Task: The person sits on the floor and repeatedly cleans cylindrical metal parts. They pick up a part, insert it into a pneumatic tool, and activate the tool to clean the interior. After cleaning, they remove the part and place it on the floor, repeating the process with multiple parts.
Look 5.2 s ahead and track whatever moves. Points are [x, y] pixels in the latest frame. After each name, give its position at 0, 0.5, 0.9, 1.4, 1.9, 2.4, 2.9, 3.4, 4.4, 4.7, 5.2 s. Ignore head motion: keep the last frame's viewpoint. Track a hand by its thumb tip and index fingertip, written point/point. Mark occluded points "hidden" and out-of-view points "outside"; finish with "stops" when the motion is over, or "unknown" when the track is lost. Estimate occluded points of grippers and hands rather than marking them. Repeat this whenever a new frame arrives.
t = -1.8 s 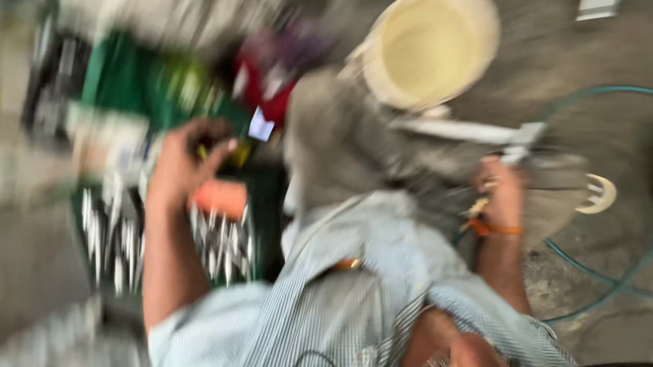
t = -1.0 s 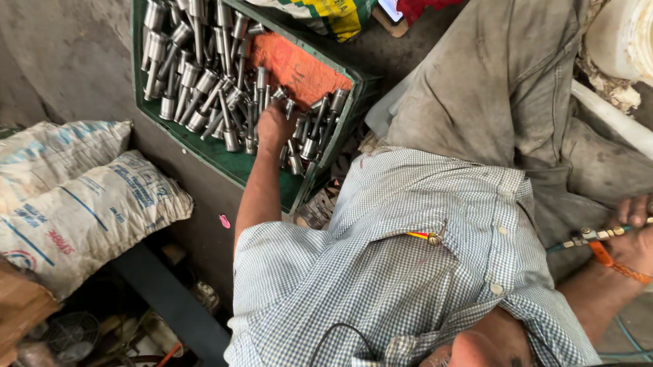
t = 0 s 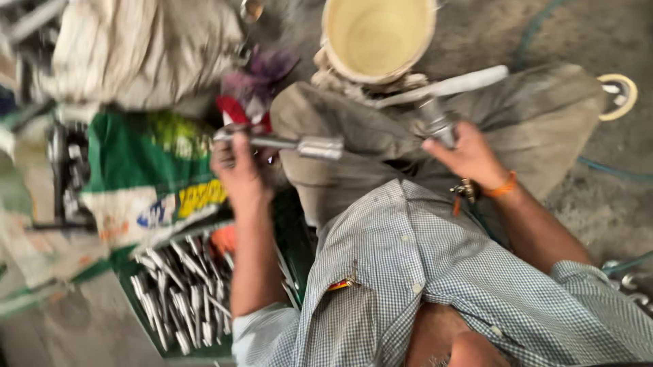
pneumatic tool with orange valve lever and teal hose: [441, 127] [418, 157] [423, 174] [428, 171] [423, 172] [440, 136] [519, 91] [560, 102] [446, 112] [437, 103] [435, 99]
cylindrical metal part with long stem: [291, 144] [368, 126] [374, 146] [377, 141] [375, 143] [402, 85] [533, 22] [631, 41] [420, 57] [409, 53] [405, 51]
left hand: [240, 137]/[241, 133] [335, 97]/[335, 93] [335, 112]/[336, 107] [332, 118]/[334, 118] [341, 121]/[340, 117] [404, 77]/[423, 66] [495, 137]/[488, 78] [502, 158]/[497, 149] [449, 89]/[468, 97] [443, 79]/[459, 88] [438, 73]/[457, 86]
right hand: [426, 143]/[441, 138] [414, 171]/[424, 153] [416, 193]/[418, 176] [419, 190]/[422, 176] [416, 188]/[424, 174] [426, 152]/[448, 136] [499, 107]/[498, 118] [536, 100]/[526, 126] [449, 157]/[461, 119] [438, 153]/[447, 106] [434, 149]/[444, 101]

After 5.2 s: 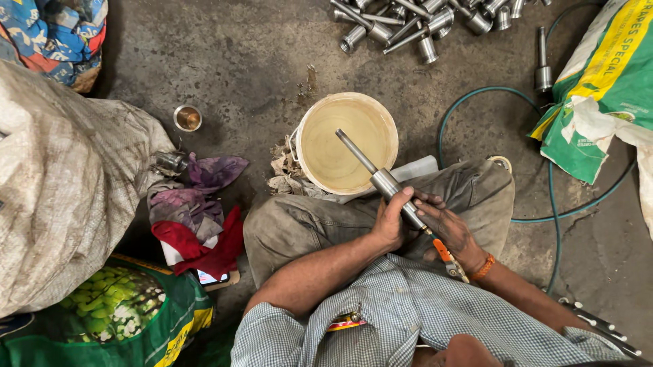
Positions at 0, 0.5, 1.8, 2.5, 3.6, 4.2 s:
pneumatic tool with orange valve lever and teal hose: [409, 210] [417, 199] [408, 159] [395, 155] [395, 153] [423, 174]
cylindrical metal part with long stem: [371, 168] [371, 162] [354, 140] [347, 142] [347, 141] [367, 144]
left hand: [407, 189]/[423, 197] [396, 179]/[421, 185] [396, 167]/[406, 163] [390, 167]/[397, 166] [390, 167]/[398, 156] [387, 165]/[412, 165]
right hand: [423, 257]/[418, 212] [449, 235]/[430, 195] [473, 166]/[410, 173] [454, 151]/[409, 160] [448, 148]/[406, 161] [487, 188]/[433, 190]

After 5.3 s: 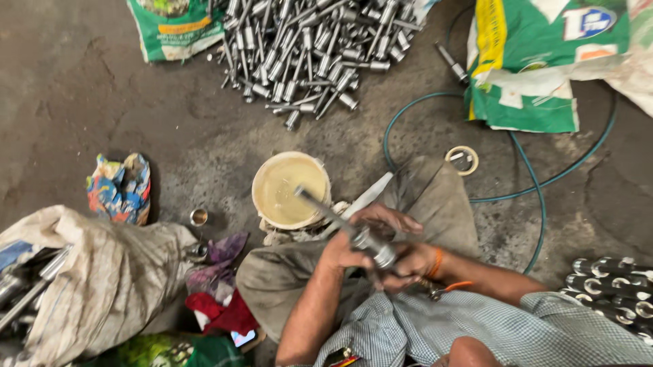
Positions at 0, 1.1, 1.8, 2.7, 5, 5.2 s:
pneumatic tool with orange valve lever and teal hose: [386, 260] [394, 221] [400, 226] [404, 199] [394, 221] [402, 215]
cylindrical metal part with long stem: [342, 222] [360, 182] [364, 186] [349, 137] hidden hidden
left hand: [371, 259]/[388, 233] [366, 218]/[356, 195] [364, 208]/[356, 194] [363, 141]/[350, 134] unknown
right hand: [399, 271]/[389, 283] [382, 231]/[387, 214] [388, 237]/[398, 216] [396, 211]/[400, 199] [391, 233]/[396, 213] [394, 226]/[404, 214]

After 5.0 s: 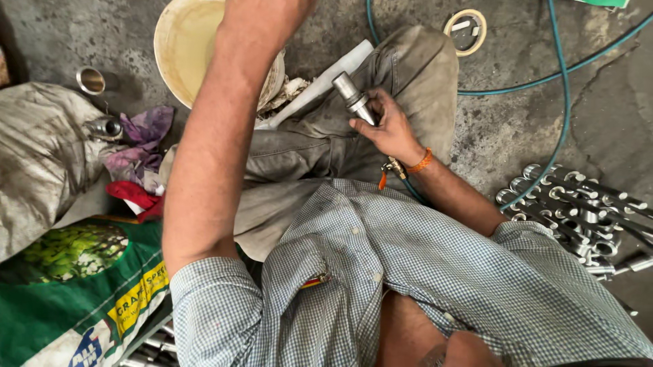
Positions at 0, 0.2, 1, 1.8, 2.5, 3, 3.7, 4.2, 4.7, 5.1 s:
pneumatic tool with orange valve lever and teal hose: [360, 107] [371, 102] [410, 55] [421, 73] [380, 77] [341, 120] [333, 175] [337, 170] [349, 131] [349, 147]
cylindrical metal part with long stem: hidden hidden hidden hidden outside [165, 189] [261, 138] [272, 122] [299, 71] [289, 86]
right hand: [353, 122]/[364, 97] [358, 114]/[373, 100] [403, 56]/[412, 65] [403, 59]/[412, 71] [369, 99]/[379, 92] [330, 140]/[336, 108] [335, 203]/[328, 190] [325, 190]/[318, 165] [332, 155]/[332, 132] [342, 170]/[340, 153]

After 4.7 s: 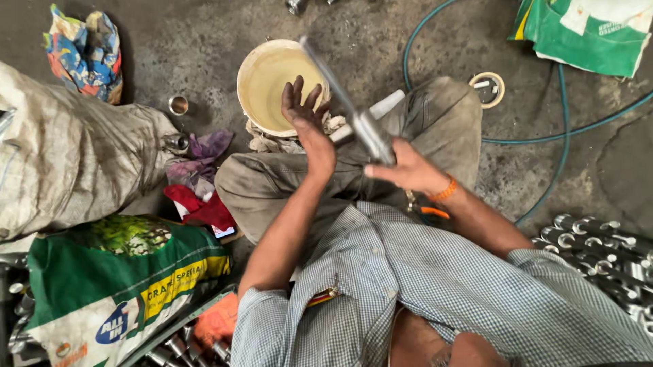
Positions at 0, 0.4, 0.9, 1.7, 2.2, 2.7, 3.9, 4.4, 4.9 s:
pneumatic tool with orange valve lever and teal hose: [384, 154] [383, 165] [462, 97] [419, 140] [377, 145] [359, 136] [356, 129] [360, 156] [365, 172]
cylindrical metal part with long stem: [347, 102] [338, 113] [485, 31] [390, 82] [341, 101] [319, 103] [316, 98] [319, 108] [318, 130]
left hand: [292, 112]/[287, 82] [320, 104]/[314, 90] [452, 193]/[455, 171] [416, 133]/[439, 140] [370, 129]/[393, 132] [349, 115]/[371, 119] [337, 112]/[366, 112] [342, 145]/[357, 136] [355, 165]/[362, 158]
right hand: [367, 173]/[369, 155] [375, 185]/[375, 172] [439, 105]/[445, 113] [420, 150]/[421, 147] [391, 186]/[393, 147] [377, 176]/[368, 135] [368, 165]/[361, 128] [465, 112]/[485, 81] [500, 91]/[507, 84]

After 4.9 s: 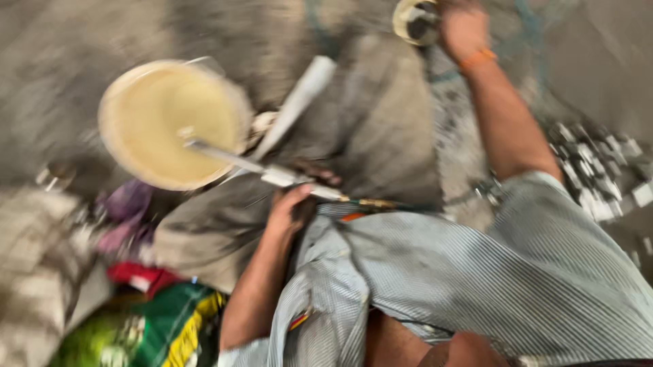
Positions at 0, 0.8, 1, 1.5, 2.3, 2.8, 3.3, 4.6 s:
pneumatic tool with orange valve lever and teal hose: [321, 191] [307, 163] [302, 165] [293, 171] [303, 162] [295, 150] [306, 142] [299, 179]
cylindrical metal part with long stem: [248, 165] [248, 137] [244, 138] [241, 140] [248, 132] [222, 132] [223, 135] [226, 158]
left hand: [308, 189]/[312, 173] [290, 147]/[302, 143] [283, 149]/[299, 145] [275, 153]/[291, 150] [287, 142]/[297, 137] [288, 133]/[294, 133] [297, 120]/[299, 124] [273, 163]/[280, 156]
right hand: [434, 15]/[439, 4] outside [414, 2]/outside [387, 20]/[390, 10] [252, 87]/[244, 80] [163, 119]/[166, 113] [145, 143]/[139, 136] [426, 25]/[441, 13]

